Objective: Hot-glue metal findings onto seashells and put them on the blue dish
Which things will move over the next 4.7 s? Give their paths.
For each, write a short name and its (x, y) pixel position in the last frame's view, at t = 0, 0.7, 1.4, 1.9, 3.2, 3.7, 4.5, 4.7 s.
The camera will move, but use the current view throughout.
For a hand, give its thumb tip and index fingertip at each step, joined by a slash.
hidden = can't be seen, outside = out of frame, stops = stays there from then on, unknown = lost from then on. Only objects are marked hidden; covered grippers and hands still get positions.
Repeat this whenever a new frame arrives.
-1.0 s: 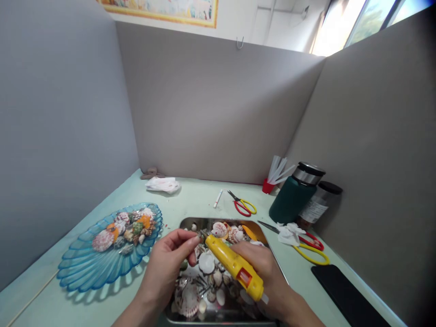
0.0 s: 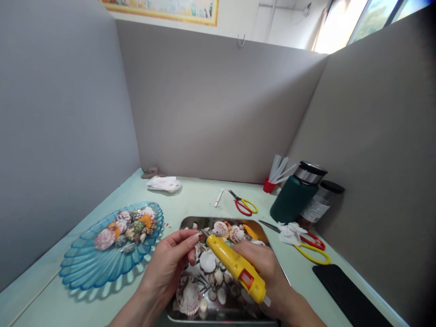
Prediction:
right hand: (232, 277)/(230, 263) (230, 280)/(229, 266) (235, 277)/(230, 262) (234, 274)/(230, 262) (235, 271)/(229, 260) stops

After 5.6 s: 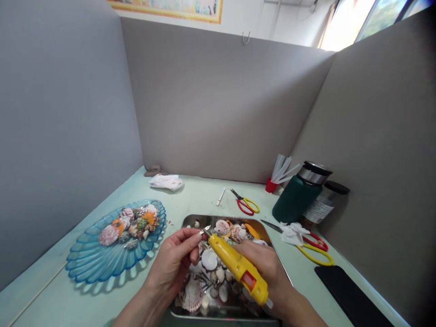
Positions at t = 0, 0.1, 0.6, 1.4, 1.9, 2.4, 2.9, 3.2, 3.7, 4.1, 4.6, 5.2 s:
yellow hot glue gun: (238, 267) (240, 261) (238, 266) (245, 249) (229, 225) (250, 220) (252, 221) (253, 224) (246, 226) (249, 225) (243, 230) (242, 231)
small silver metal clip: (206, 230) (204, 231) (205, 231) (205, 231) (206, 232) (228, 228) (231, 231) (233, 233) (226, 237) (227, 236) (223, 243) (224, 246)
white scallop shell: (209, 259) (209, 259) (209, 259) (209, 259) (209, 259) (209, 259) (215, 256) (212, 240) (214, 241) (222, 242) (218, 242) (220, 245)
left hand: (203, 234)/(201, 234) (203, 234)/(201, 234) (203, 234)/(202, 235) (203, 234)/(202, 234) (203, 238)/(203, 237) (211, 243)/(210, 237) (209, 257)/(211, 255) (216, 239)/(212, 235) (210, 235)/(214, 237) (221, 251)/(222, 237) (218, 249)/(217, 234) (219, 253)/(222, 238)
right hand: (234, 270)/(230, 260) (238, 268)/(232, 256) (236, 267)/(231, 259) (238, 254)/(235, 251) (207, 234)/(210, 242) (230, 227)/(232, 229) (234, 228)/(234, 231) (234, 232)/(235, 235) (228, 235)/(228, 241) (231, 233)/(230, 243) (225, 242)/(226, 252) (226, 244)/(230, 258)

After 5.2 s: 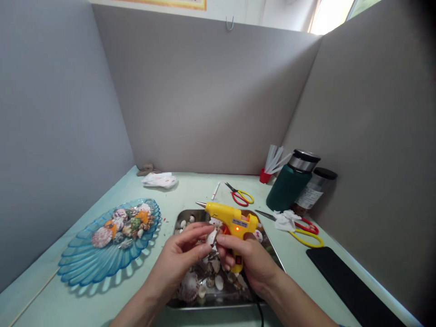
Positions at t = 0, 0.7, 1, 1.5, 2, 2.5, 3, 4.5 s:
yellow hot glue gun: (233, 222) (231, 222) (231, 221) (231, 221) (233, 222) (235, 223) (233, 230) (235, 237)
small silver metal clip: (216, 238) (216, 242) (216, 241) (214, 236) (208, 228) (208, 230) (208, 233) (210, 236)
white scallop shell: (212, 237) (212, 239) (212, 239) (210, 235) (207, 236) (208, 240) (209, 244) (210, 248)
left hand: (211, 245)/(214, 230) (211, 246)/(214, 230) (212, 247)/(216, 232) (211, 241)/(215, 228) (203, 229)/(211, 234) (206, 233)/(216, 231) (210, 237)/(214, 229) (212, 240)/(217, 233)
right hand: (217, 236)/(222, 249) (217, 239)/(222, 249) (217, 240)/(224, 250) (217, 235)/(220, 245) (215, 232)/(219, 233) (216, 232)/(219, 236) (213, 239)/(216, 242) (217, 240)/(215, 239)

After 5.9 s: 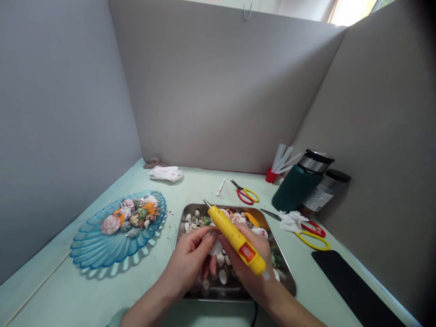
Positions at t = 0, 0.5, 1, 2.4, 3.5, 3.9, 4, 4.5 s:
yellow hot glue gun: (236, 239) (238, 234) (245, 221) (238, 231) (238, 240) (235, 254) (235, 254) (242, 238)
small silver metal clip: (214, 232) (216, 233) hidden hidden hidden hidden hidden (198, 229)
white scallop shell: (216, 245) (215, 243) (202, 227) (192, 227) stops
left hand: (221, 233)/(227, 234) (220, 238)/(225, 230) (206, 222)/(210, 217) (193, 215)/(196, 216) (196, 214)/(196, 222) stops
right hand: (224, 241)/(223, 241) (224, 235)/(223, 235) (228, 231)/(228, 230) (227, 250)/(230, 253) (229, 248)/(233, 253) (231, 258)/(228, 253) (230, 261)/(228, 254) (230, 251)/(230, 250)

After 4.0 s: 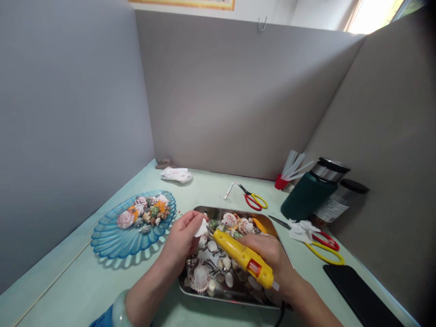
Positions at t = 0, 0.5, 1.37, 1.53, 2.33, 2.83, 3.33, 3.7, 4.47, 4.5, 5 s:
yellow hot glue gun: (243, 257) (250, 241) (251, 233) (251, 233) (251, 232) (251, 232) (250, 233) (251, 233) (250, 234) stops
left hand: (206, 215)/(206, 222) (207, 214)/(208, 220) (210, 217)/(210, 221) (207, 216)/(208, 220) (209, 217)/(209, 219) (212, 219)/(213, 215) stops
right hand: (237, 263)/(235, 257) (238, 254)/(238, 253) (239, 248)/(242, 252) (239, 248)/(242, 252) (238, 245)/(242, 250) stops

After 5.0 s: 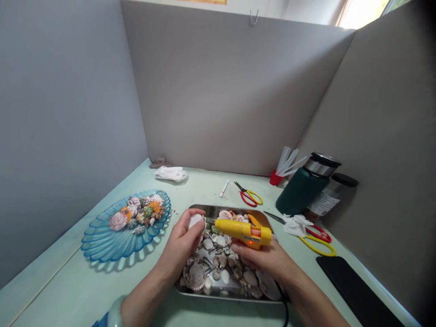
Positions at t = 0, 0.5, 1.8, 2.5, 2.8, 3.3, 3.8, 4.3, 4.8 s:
yellow hot glue gun: (244, 233) (247, 231) (247, 231) (240, 238) (239, 239) (238, 242) (238, 239) (242, 235) (243, 234)
right hand: (231, 246)/(233, 246) (234, 245)/(233, 242) (234, 244)/(234, 243) (233, 244)/(238, 250) (236, 246)/(240, 253) (238, 250)/(239, 254) (235, 245)/(240, 253) (235, 241)/(241, 248) (235, 241)/(239, 246)

